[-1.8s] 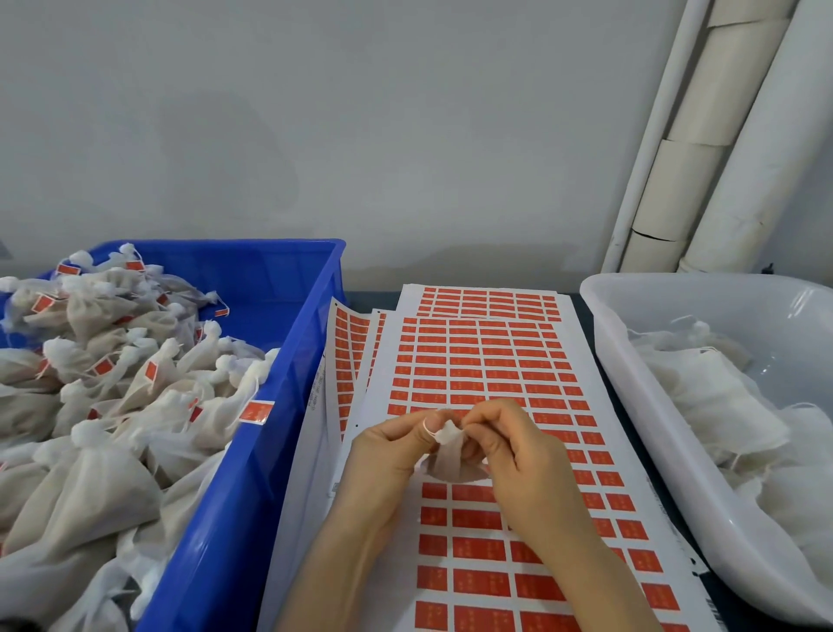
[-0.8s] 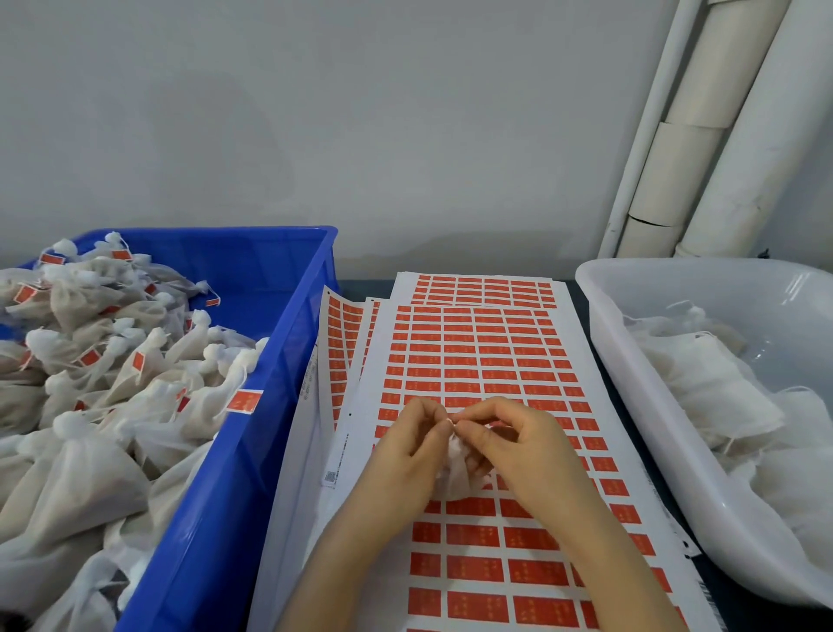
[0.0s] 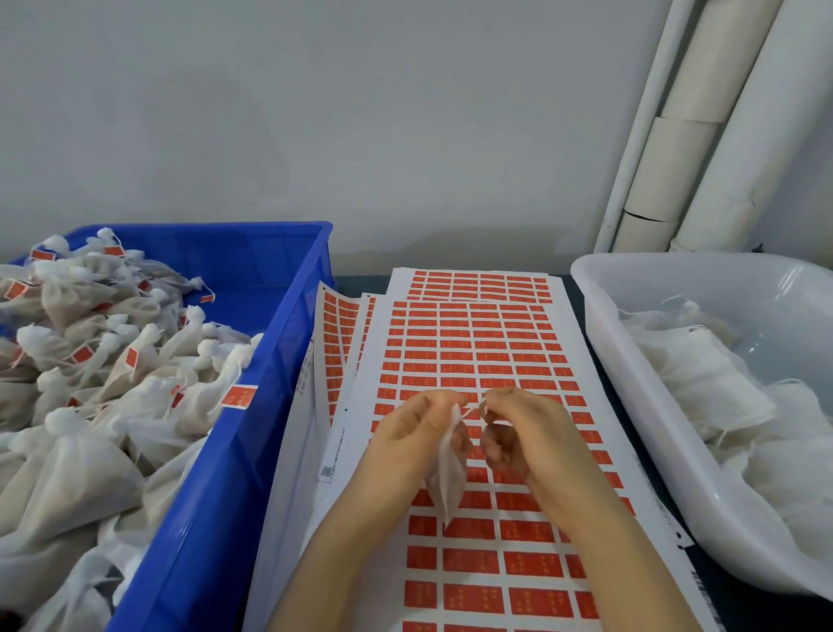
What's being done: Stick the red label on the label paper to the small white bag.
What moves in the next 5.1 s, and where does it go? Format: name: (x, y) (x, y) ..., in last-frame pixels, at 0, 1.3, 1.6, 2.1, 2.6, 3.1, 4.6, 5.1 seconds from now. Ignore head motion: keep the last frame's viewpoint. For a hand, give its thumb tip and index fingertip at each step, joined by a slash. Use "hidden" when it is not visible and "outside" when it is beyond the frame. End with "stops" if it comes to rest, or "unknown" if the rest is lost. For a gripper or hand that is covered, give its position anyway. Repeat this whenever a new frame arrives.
small white drawstring bag: (448, 474) (450, 474) (448, 469) (434, 474) (449, 474) (437, 505) hidden (443, 475)
left hand: (450, 399)/(475, 396) (468, 411)/(465, 404) (446, 405)/(459, 398) (440, 399)/(454, 404) (456, 403)/(453, 418) (445, 406)/(471, 430) (382, 434)/(362, 413) (391, 390)/(412, 389)
right hand: (481, 394)/(471, 416) (494, 383)/(484, 389) (495, 395)/(493, 380) (456, 403)/(460, 408) (476, 393)/(478, 404) (456, 402)/(461, 406) (370, 511)/(360, 507) (417, 408)/(407, 444)

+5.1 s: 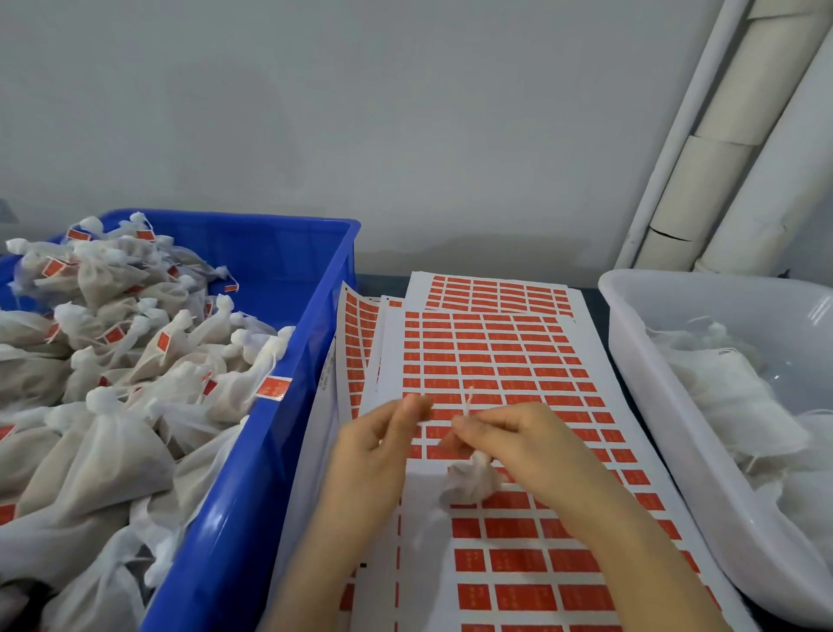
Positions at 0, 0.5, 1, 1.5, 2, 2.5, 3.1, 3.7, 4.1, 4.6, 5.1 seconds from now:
small white drawstring bag: (471, 482) (374, 503) (383, 513) (397, 506) (381, 534) (378, 532) (384, 535) (379, 537) (370, 545) (371, 547) (379, 553)
red label sticker: hidden (411, 453) (411, 453) (411, 453) (411, 453) (435, 430) (437, 425) (436, 426) (440, 431) (450, 424) (449, 426)
sheet of red labels: (505, 446) (505, 446) (508, 445) (526, 451) (521, 439) (510, 437) (508, 439) (508, 445) stops
left hand: (423, 394)/(442, 394) (357, 381)/(372, 393) (380, 410)/(387, 415) (416, 403)/(415, 406) (405, 419)/(423, 421) (402, 414)/(428, 409) (407, 416)/(425, 402) (405, 410)/(424, 392) (403, 421)/(424, 413) (399, 423)/(428, 411) (414, 425)/(433, 407)
right hand: (447, 413)/(437, 449) (399, 446)/(456, 375) (411, 468)/(470, 383) (437, 437)/(487, 368) (426, 449)/(437, 418) (432, 442)/(436, 429) (420, 434)/(432, 439) (415, 445)/(425, 439) (432, 442)/(437, 436) (433, 455)/(445, 417) (442, 436)/(423, 429)

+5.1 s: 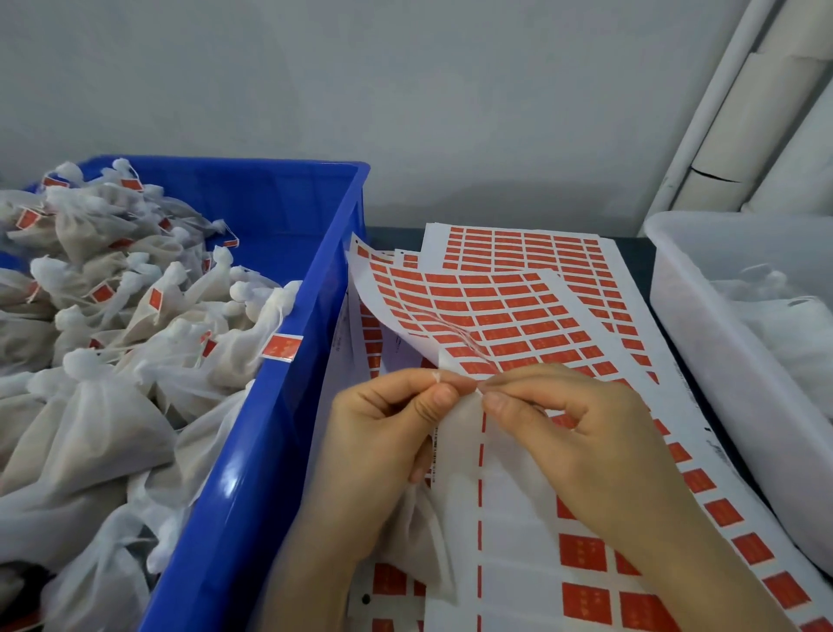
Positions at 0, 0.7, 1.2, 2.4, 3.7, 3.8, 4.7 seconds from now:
small white drawstring bag: (416, 537) (408, 533) (391, 529) (511, 445) (523, 448) stops
red label sticker: (487, 388) (489, 383) (610, 343) (545, 333) (537, 344) (545, 338) (545, 353)
sheet of red labels: (562, 412) (558, 412) (539, 416) (553, 405) stops
left hand: (452, 388)/(473, 367) (444, 388)/(460, 375) (429, 385)/(428, 374) (518, 327)/(534, 316) (515, 317)/(545, 320) (530, 328)/(557, 324) (555, 350)/(523, 312)
right hand: (488, 401)/(462, 392) (495, 371)/(501, 388) (631, 333)/(604, 358) (572, 345)/(541, 325) (528, 347)/(533, 347) (531, 344)/(540, 346) (561, 337)/(556, 344)

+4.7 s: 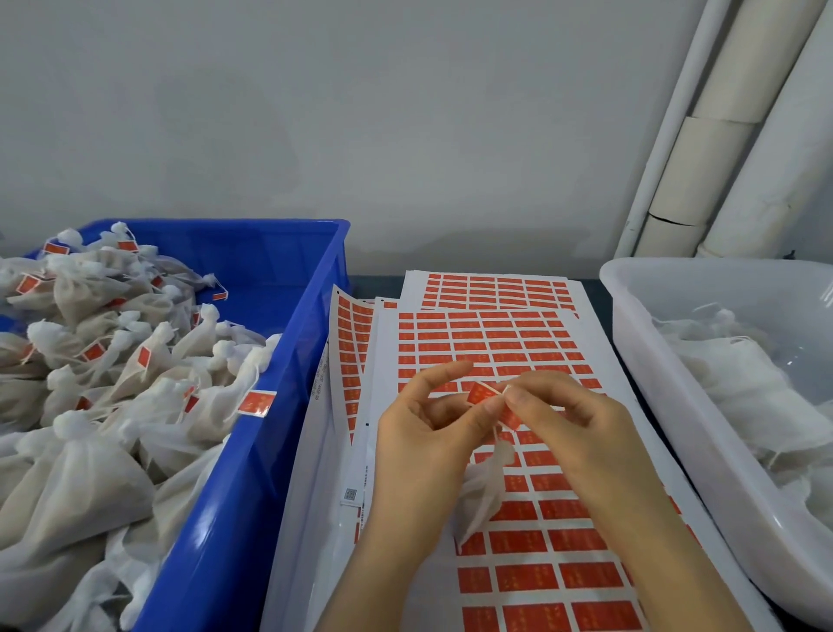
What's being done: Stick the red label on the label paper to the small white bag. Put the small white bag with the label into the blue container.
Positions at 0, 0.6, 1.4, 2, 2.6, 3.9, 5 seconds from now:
small white drawstring bag: (483, 493) (497, 487) (493, 484) (478, 487) (482, 488) (160, 435) hidden
red label sticker: (492, 401) (510, 399) (497, 384) (489, 390) (495, 391) (115, 267) hidden
left hand: (506, 397)/(478, 362) (530, 405)/(479, 358) (501, 409)/(499, 372) (485, 395)/(496, 390) (488, 392)/(501, 391) (105, 248)/(141, 279) unknown
right hand: (508, 386)/(504, 392) (518, 382)/(515, 403) (505, 391)/(498, 391) (497, 396)/(497, 372) (515, 394)/(506, 381) (546, 376)/(515, 387) unknown

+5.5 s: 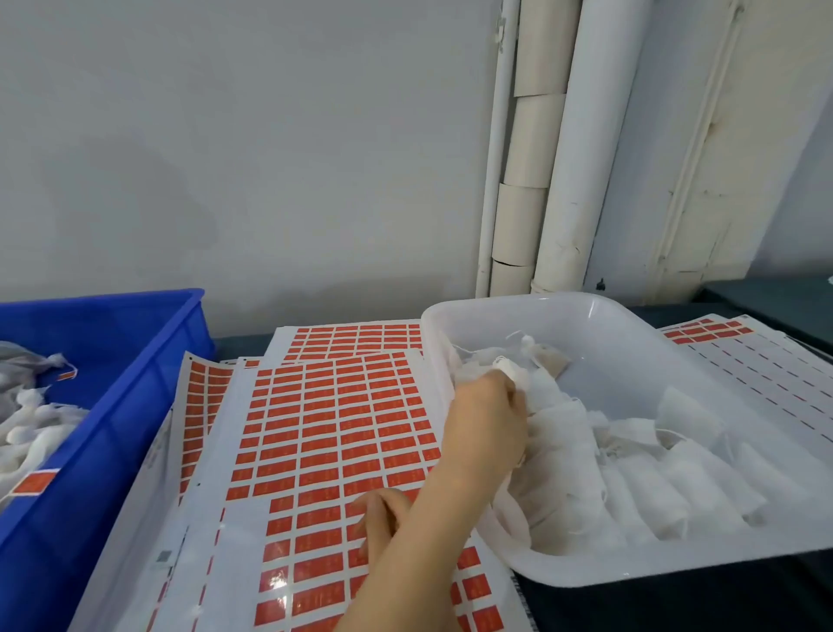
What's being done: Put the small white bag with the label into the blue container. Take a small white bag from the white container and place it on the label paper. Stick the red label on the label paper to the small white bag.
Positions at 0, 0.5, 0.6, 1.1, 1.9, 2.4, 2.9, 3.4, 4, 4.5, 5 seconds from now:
small white drawstring bag: (515, 379) (379, 392) (332, 423) (280, 491) (262, 492) (269, 503) (268, 498) (271, 502) (265, 467) (264, 488) (278, 501)
left hand: (515, 383)/(515, 398) (333, 358)/(346, 367) (295, 383)/(305, 393) (285, 442)/(289, 447) (301, 465)/(272, 415) (326, 504)/(301, 437) (296, 459)/(297, 455) (303, 472)/(298, 487) (277, 453)/(310, 459) (294, 482)/(300, 480) (289, 480)/(273, 462)

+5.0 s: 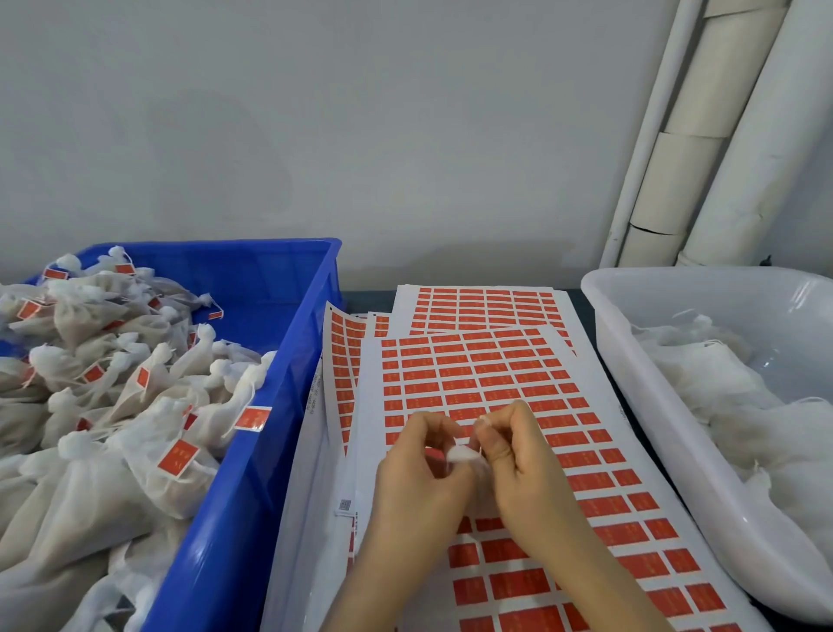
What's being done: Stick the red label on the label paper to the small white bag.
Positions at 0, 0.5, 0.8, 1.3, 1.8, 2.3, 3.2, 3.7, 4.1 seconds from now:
small white drawstring bag: (471, 472) (470, 468) (471, 470) (468, 465) (470, 491) (491, 509) (469, 511) (469, 523) (468, 520)
left hand: (474, 449)/(464, 429) (443, 418)/(436, 429) (451, 428)/(472, 435) (464, 441)/(468, 435) (468, 431)/(478, 422) (492, 454)/(499, 457) (469, 424)/(478, 422) (483, 441)/(486, 440) (479, 440)/(486, 439)
right hand: (477, 422)/(476, 436) (474, 432)/(472, 440) (469, 434)/(470, 441) (460, 450)/(457, 442) (466, 441)/(466, 430) (478, 437)/(459, 434) (481, 444)/(460, 446) (481, 436)/(471, 452) (481, 443)/(470, 451)

